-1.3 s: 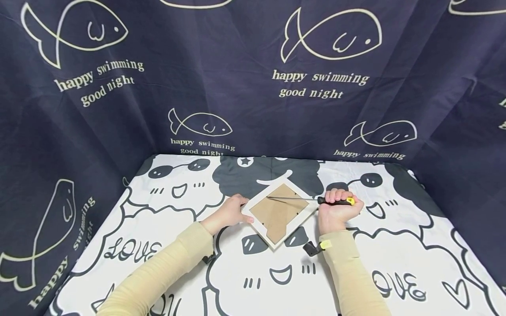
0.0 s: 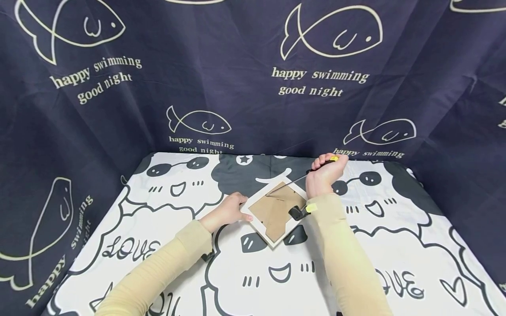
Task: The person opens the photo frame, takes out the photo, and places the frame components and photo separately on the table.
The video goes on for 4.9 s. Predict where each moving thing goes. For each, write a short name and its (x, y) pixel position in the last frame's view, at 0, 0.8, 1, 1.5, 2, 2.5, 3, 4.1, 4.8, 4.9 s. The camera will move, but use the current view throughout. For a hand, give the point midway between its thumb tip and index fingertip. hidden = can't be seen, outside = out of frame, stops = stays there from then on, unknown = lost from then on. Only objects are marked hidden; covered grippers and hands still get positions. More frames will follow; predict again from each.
black and yellow screwdriver: (311, 173) (323, 193) (323, 197) (322, 201) (321, 202) (318, 201) (315, 193) (290, 160) (286, 158) (291, 160)
right hand: (338, 156) (353, 187) (355, 193) (353, 198) (354, 200) (349, 199) (345, 188) (307, 139) (302, 130) (309, 135)

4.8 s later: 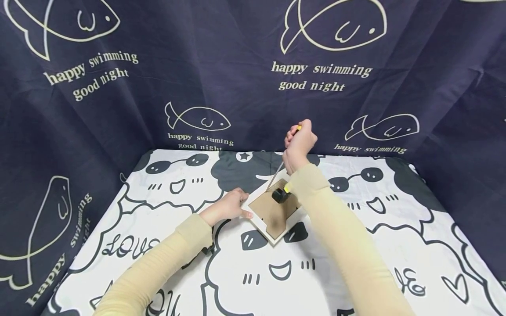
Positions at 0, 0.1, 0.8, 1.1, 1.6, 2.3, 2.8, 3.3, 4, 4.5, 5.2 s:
black and yellow screwdriver: (286, 155) (292, 157) (307, 181) (300, 175) (290, 158) (281, 152) (281, 151) (281, 151) (307, 167) (325, 165) (306, 157)
left hand: (255, 206) (255, 206) (255, 206) (255, 205) (255, 205) (255, 205) (255, 206) (255, 206) (255, 206) (254, 208) (259, 235)
right hand: (303, 127) (310, 132) (331, 168) (323, 159) (307, 133) (293, 121) (292, 119) (294, 120) (331, 145) (327, 142) (297, 159)

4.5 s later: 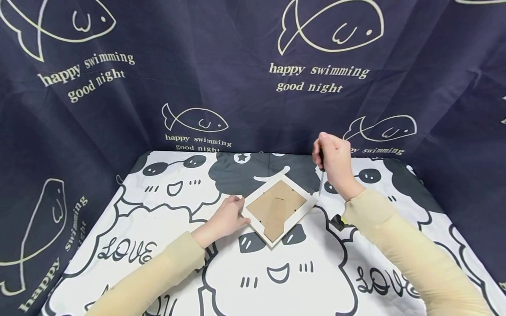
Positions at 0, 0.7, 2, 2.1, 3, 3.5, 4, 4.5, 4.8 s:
black and yellow screwdriver: (323, 167) (304, 159) (314, 179) (314, 179) (318, 179) (323, 182) (323, 183) (317, 182) (316, 183)
left hand: (252, 210) (257, 237) (271, 246) (271, 246) (270, 245) (268, 244) (263, 243) stops
right hand: (324, 144) (295, 161) (284, 174) (284, 175) (286, 175) (292, 176) (295, 178) (299, 181) (300, 181)

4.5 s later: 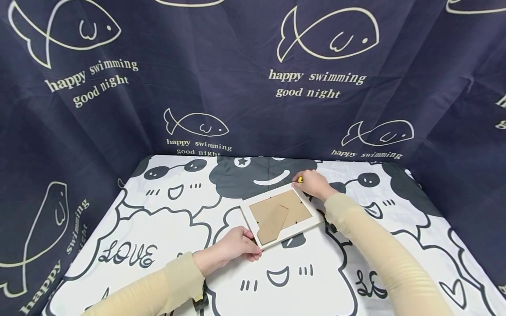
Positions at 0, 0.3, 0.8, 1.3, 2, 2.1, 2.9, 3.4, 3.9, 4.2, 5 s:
black and yellow screwdriver: (316, 185) (316, 186) (317, 187) (319, 188) (321, 189) (321, 189) (327, 194) (330, 197) (332, 200) (333, 203) (334, 208)
left hand: (262, 245) (262, 245) (259, 242) (255, 241) (252, 238) (252, 237) (248, 228) (246, 221) (245, 215) (244, 212) (243, 206)
right hand: (298, 184) (300, 185) (303, 187) (307, 189) (310, 191) (311, 191) (317, 198) (319, 201) (321, 205) (321, 209) (322, 213)

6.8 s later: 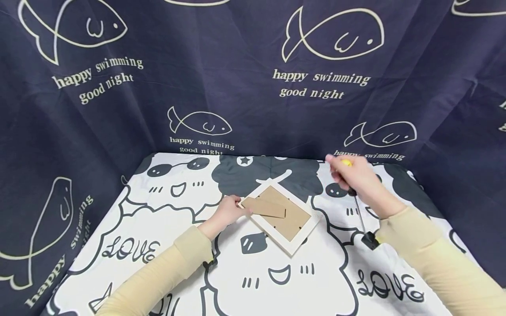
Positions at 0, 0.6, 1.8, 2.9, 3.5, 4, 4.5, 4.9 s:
black and yellow screwdriver: (352, 182) (338, 180) (310, 191) (309, 199) (304, 189) (294, 176) (282, 165) (278, 159)
right hand: (335, 166) (371, 162) (340, 183) (339, 196) (331, 182) (318, 162) (299, 143) (291, 133)

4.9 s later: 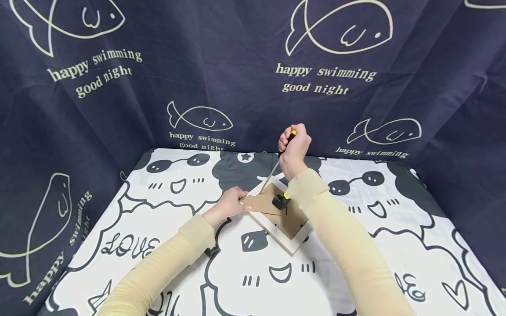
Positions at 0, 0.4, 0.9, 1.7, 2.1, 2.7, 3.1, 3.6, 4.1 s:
black and yellow screwdriver: (281, 157) (276, 154) (272, 151) (275, 155) (288, 166) (283, 165) (280, 158) (278, 156) (276, 154)
right hand: (295, 131) (289, 123) (281, 119) (288, 126) (308, 144) (300, 143) (295, 132) (293, 126) (289, 123)

